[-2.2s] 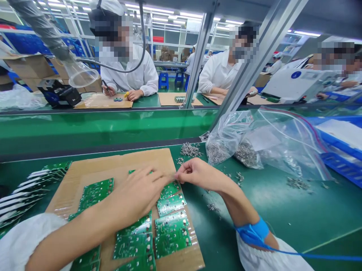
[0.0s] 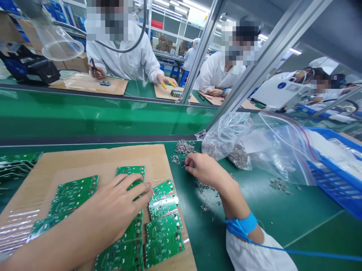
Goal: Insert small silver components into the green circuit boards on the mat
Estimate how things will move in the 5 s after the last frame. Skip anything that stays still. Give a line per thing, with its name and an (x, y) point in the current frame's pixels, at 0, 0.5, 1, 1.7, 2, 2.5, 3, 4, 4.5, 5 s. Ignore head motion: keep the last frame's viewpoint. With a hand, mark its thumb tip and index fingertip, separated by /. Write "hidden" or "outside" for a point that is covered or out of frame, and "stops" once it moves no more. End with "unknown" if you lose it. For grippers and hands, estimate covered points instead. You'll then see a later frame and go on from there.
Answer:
small silver component: hidden (183, 166) (179, 164) (155, 197) (171, 195) (175, 196) hidden hidden hidden hidden
left hand: (129, 206)/(153, 193) (130, 203)/(150, 190) (129, 199)/(150, 191) (149, 199)/(149, 207) (140, 219)/(152, 218) (138, 231)/(153, 218) (139, 233)/(151, 221) (147, 233)/(151, 231) (145, 241)/(151, 232) (143, 241)/(151, 231)
right hand: (191, 166)/(187, 166) (187, 164)/(187, 166) (179, 162)/(185, 166) (151, 197)/(160, 206) (172, 198)/(174, 204) (175, 193)/(180, 205) (188, 170)/(186, 168) (179, 217)/(176, 219) (187, 219)/(184, 225) (187, 222)/(183, 229)

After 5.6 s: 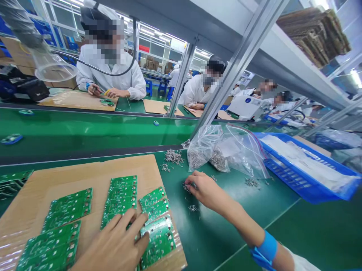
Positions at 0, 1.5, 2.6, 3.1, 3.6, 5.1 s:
small silver component: (186, 187) (163, 237) (171, 236) hidden hidden hidden
small silver component: hidden hidden hidden hidden (205, 222) (164, 194)
left hand: (126, 241)/(144, 238) (153, 233)/(155, 248) unknown
right hand: (191, 185)/(186, 186) (162, 246)/(164, 241) (179, 233)/(185, 251) (203, 213)/(199, 211) (208, 224)/(208, 233) (168, 193)/(168, 196)

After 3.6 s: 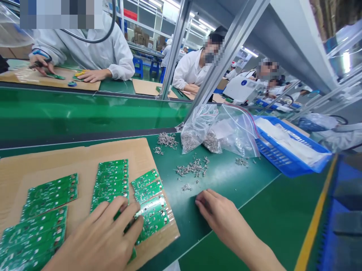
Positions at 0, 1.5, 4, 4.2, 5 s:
small silver component: (196, 199) (156, 176) hidden hidden hidden
small silver component: hidden hidden (193, 184) (188, 187) (161, 174)
left hand: (128, 228)/(138, 223) (117, 209)/(139, 192) unknown
right hand: (199, 200)/(198, 208) (160, 175)/(161, 178) (196, 185)/(193, 188) (191, 188)/(188, 186) (168, 187)/(162, 176)

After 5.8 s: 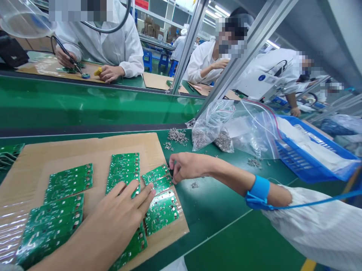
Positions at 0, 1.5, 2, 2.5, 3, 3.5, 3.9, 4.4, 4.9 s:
small silver component: hidden hidden (205, 179) (204, 177) (203, 177) (200, 186) (200, 186) (198, 181) (192, 168)
right hand: (176, 185)/(171, 171) (213, 173)/(210, 176) (209, 182)/(205, 180) (207, 176)/(207, 179) (205, 175)/(202, 174) (207, 193)/(198, 179) (204, 182)/(198, 185) (205, 184)/(199, 180) (198, 180)/(195, 173)

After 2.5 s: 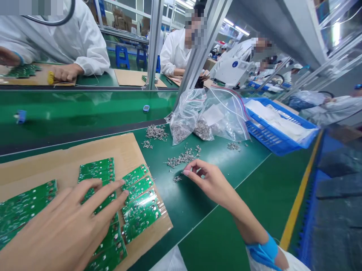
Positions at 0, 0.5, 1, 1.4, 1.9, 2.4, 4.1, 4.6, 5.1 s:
small silver component: (183, 172) (176, 173) (174, 182) (174, 183) (171, 178) (166, 166) (157, 211) (156, 201) (154, 201)
left hand: (90, 216)/(127, 195) (177, 178)/(176, 177) (173, 181)/(168, 183) (171, 187)/(172, 185) (171, 171)/(166, 182) (169, 161)/(160, 171) (135, 243)/(146, 229) (124, 246)/(140, 221) unknown
right hand: (184, 170)/(186, 173) (177, 171)/(177, 169) (179, 189)/(172, 176) (176, 178)/(173, 181) (177, 180)/(173, 177) (173, 177)/(170, 170) (160, 216)/(163, 224) (158, 198)/(160, 206) (158, 198)/(162, 206)

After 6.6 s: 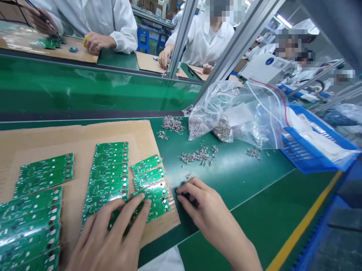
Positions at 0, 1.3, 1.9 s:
small silver component: (176, 193) (171, 206) (162, 227)
left hand: (131, 225)/(147, 204) (122, 240)/(148, 217) (151, 229)/(157, 232)
right hand: (182, 194)/(176, 195) (172, 212)/(174, 216) (169, 225)/(169, 232)

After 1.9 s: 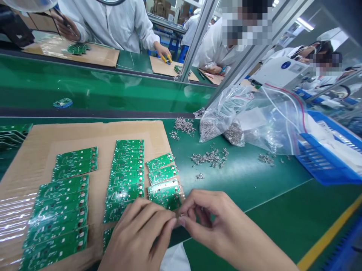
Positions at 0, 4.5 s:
left hand: (167, 218)/(173, 221) (18, 246)/(37, 209)
right hand: (184, 216)/(184, 222) (166, 176)/(151, 162)

